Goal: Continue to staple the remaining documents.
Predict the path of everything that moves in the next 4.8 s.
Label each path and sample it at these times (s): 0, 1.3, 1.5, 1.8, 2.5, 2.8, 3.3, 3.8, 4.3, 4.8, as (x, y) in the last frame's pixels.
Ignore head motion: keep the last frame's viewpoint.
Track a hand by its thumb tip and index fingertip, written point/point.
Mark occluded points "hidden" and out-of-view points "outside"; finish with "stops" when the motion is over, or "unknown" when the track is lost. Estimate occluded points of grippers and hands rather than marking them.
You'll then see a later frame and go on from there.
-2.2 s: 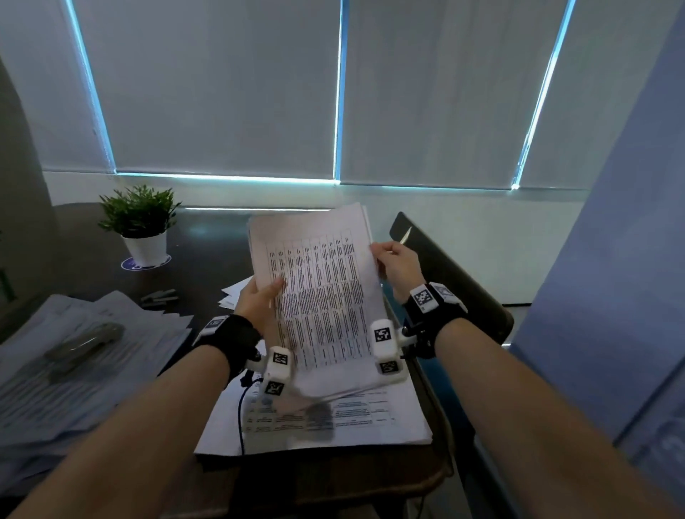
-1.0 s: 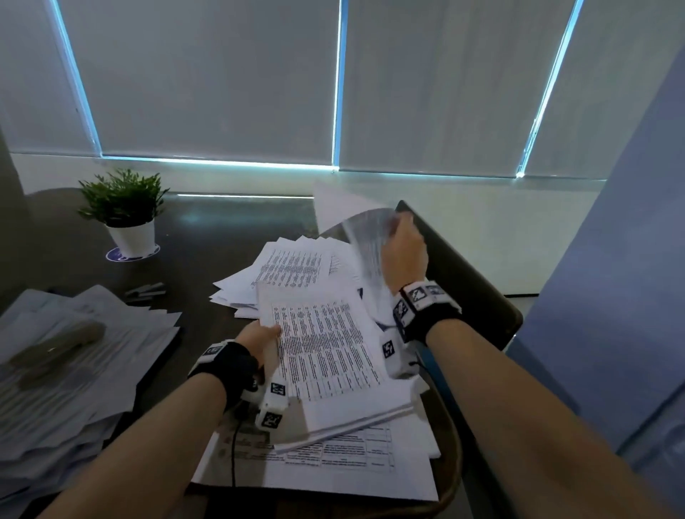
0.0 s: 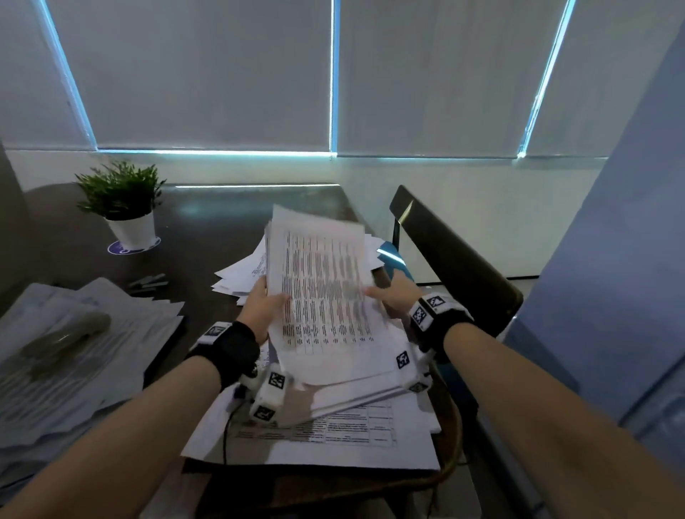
stack of printed papers: (332, 332) (327, 243) (305, 209) (339, 229) (324, 301) (319, 315) (314, 376) (312, 377) (314, 378) (318, 301)
thin stack of printed papers: (321, 437) (321, 437) (321, 437) (321, 437) (321, 437) (321, 437) (321, 437) (321, 437) (315, 506) (334, 446)
left hand: (287, 298)/(285, 283) (276, 251)/(283, 244) (268, 234)/(269, 219) (268, 258)/(258, 240) (244, 297)/(244, 290) (237, 292)/(228, 297) (249, 363)/(223, 364) (238, 371)/(217, 362) (249, 363)/(231, 360) (239, 267)/(232, 249)
right hand: (355, 293)/(381, 282) (365, 273)/(373, 265) (380, 269)/(386, 277) (399, 258)/(397, 251) (394, 318)/(394, 305) (383, 321)/(390, 304) (382, 385)/(402, 370) (382, 391)/(403, 371) (376, 391)/(404, 369) (399, 302)/(395, 290)

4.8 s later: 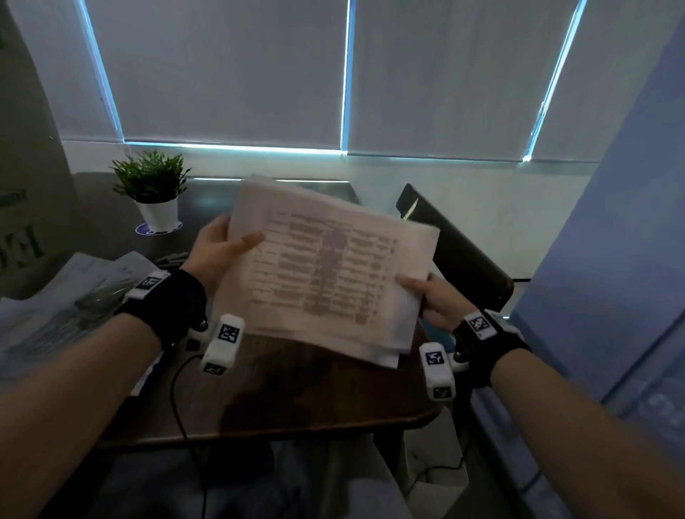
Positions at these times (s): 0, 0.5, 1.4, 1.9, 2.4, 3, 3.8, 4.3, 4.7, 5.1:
stack of printed papers: (326, 270) (332, 275) (334, 260) (345, 236) (324, 221) (336, 240) (354, 208) (332, 249) (323, 252) (325, 260)
left hand: (262, 235)/(256, 221) (255, 270)/(256, 255) (257, 243)/(258, 232) (312, 247)/(306, 255) (282, 218)/(274, 199) (285, 243)/(291, 238) (302, 245)/(298, 257) (278, 252)/(277, 246) (252, 248)/(256, 239) (248, 264)/(254, 252)
right hand: (397, 275)/(394, 267) (392, 281)/(397, 263) (404, 247)/(404, 243) (389, 243)/(388, 257) (376, 248)/(368, 245) (355, 248)/(359, 235) (365, 229)/(368, 224) (406, 255)/(397, 249) (392, 257)/(394, 240) (379, 264)/(380, 257)

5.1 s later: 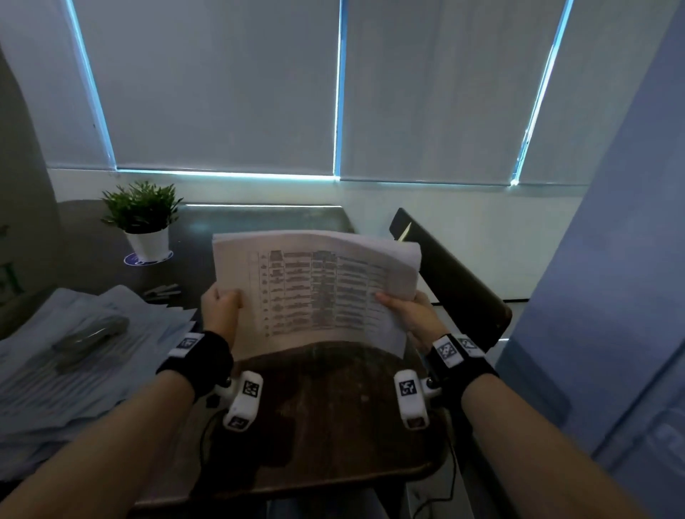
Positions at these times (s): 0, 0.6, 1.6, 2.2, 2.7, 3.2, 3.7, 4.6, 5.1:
stack of printed papers: (319, 291) (315, 324) (315, 366) stops
bunch of loose printed sheets: hidden (308, 265) (308, 265) (308, 265) (304, 264) (305, 252) (305, 259) (306, 250) (362, 235)
left hand: (240, 301)/(246, 288) (237, 331)/(238, 338) (309, 256)/(298, 254) (267, 267)/(262, 275) (263, 277)/(247, 281) (276, 272)/(261, 267) (277, 276)/(255, 289) (266, 248)/(261, 249) (264, 274)/(251, 280)
right hand: (376, 299)/(376, 290) (367, 333)/(373, 326) (341, 265)/(345, 266) (362, 261)/(364, 266) (333, 277)/(334, 272) (349, 261)/(344, 255) (344, 267)/(341, 261) (331, 258)/(331, 264) (373, 271)/(375, 273)

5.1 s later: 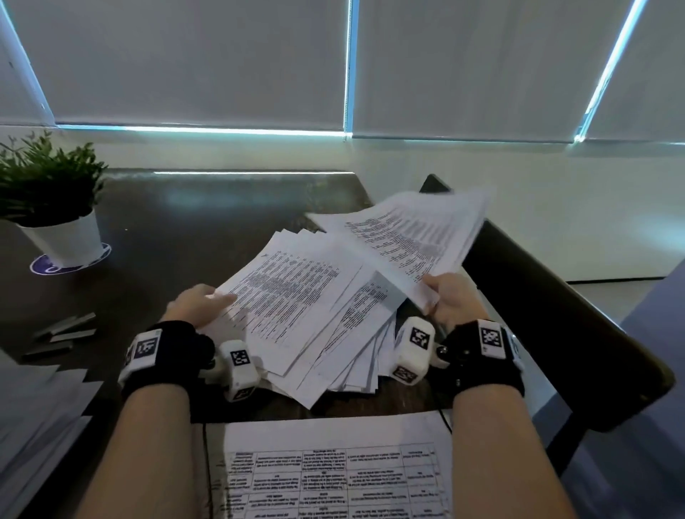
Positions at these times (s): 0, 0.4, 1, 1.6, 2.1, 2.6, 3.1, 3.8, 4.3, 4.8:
bunch of loose printed sheets: (407, 235) (410, 250) (330, 289) (303, 287) (375, 243) (351, 273) (340, 281) (392, 221) (323, 158) (261, 216)
left hand: (240, 291)/(221, 298) (258, 316)/(230, 307) (241, 282)/(215, 300) (236, 285)/(211, 301) (238, 304)/(231, 305) (257, 294)/(251, 280) (286, 294)/(283, 305) (249, 255)/(261, 270) (259, 196)/(234, 193) (255, 304)/(262, 304)
right hand: (415, 287)/(415, 286) (422, 293)/(418, 288) (368, 305)/(377, 303) (331, 312)/(336, 305) (409, 285)/(406, 269) (399, 295)/(397, 291) (390, 287)/(391, 282) (414, 273)/(421, 250) (380, 229)/(385, 200) (364, 250)/(375, 260)

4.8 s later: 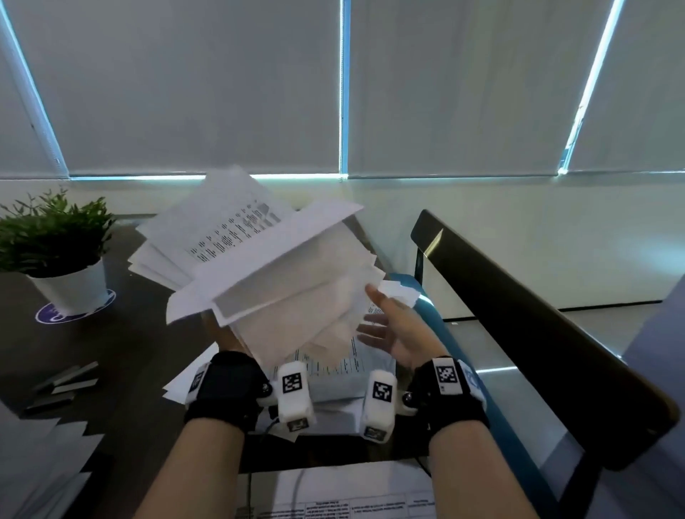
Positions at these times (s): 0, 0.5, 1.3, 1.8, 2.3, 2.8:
bunch of loose printed sheets: (262, 262) (311, 309) (323, 303) (326, 307) (329, 288) (325, 277)
left hand: (257, 347)/(263, 346) (297, 351)/(297, 344) (232, 298)/(235, 284) (229, 285)/(240, 276) (252, 284)/(249, 272) (228, 279)/(234, 267)
right hand: (361, 291)/(373, 299) (372, 320)/(372, 315) (421, 302)/(431, 293) (420, 277)/(414, 285) (396, 298)/(404, 285) (398, 279)/(401, 275)

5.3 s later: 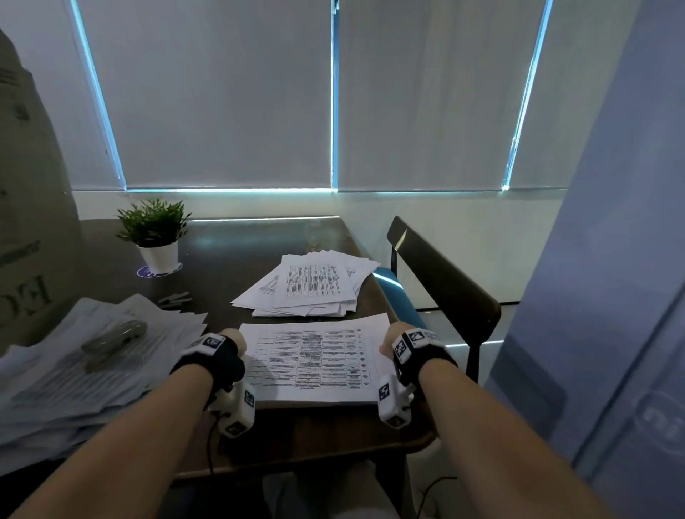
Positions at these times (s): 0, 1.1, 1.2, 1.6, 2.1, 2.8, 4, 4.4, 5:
bunch of loose printed sheets: (312, 360) (316, 293) stops
bunch of loose printed sheets: (312, 281) (312, 281) (317, 268) (315, 253) (310, 242) (306, 243) (309, 258) (302, 258) (299, 230)
left hand: (241, 356)/(229, 352) (271, 278)/(259, 289) (272, 281)/(263, 291) (278, 269)/(269, 282) (288, 258)/(285, 255) (280, 264)/(283, 272) (270, 282)/(272, 287) (264, 283)/(268, 291) (282, 264)/(278, 265)
right hand: (371, 353)/(386, 346) (346, 276)/(353, 279) (342, 280)/(349, 282) (335, 273)/(339, 260) (329, 274)/(328, 270) (344, 263)/(338, 258) (347, 283)/(347, 284) (345, 284)/(340, 284) (350, 269)/(344, 263)

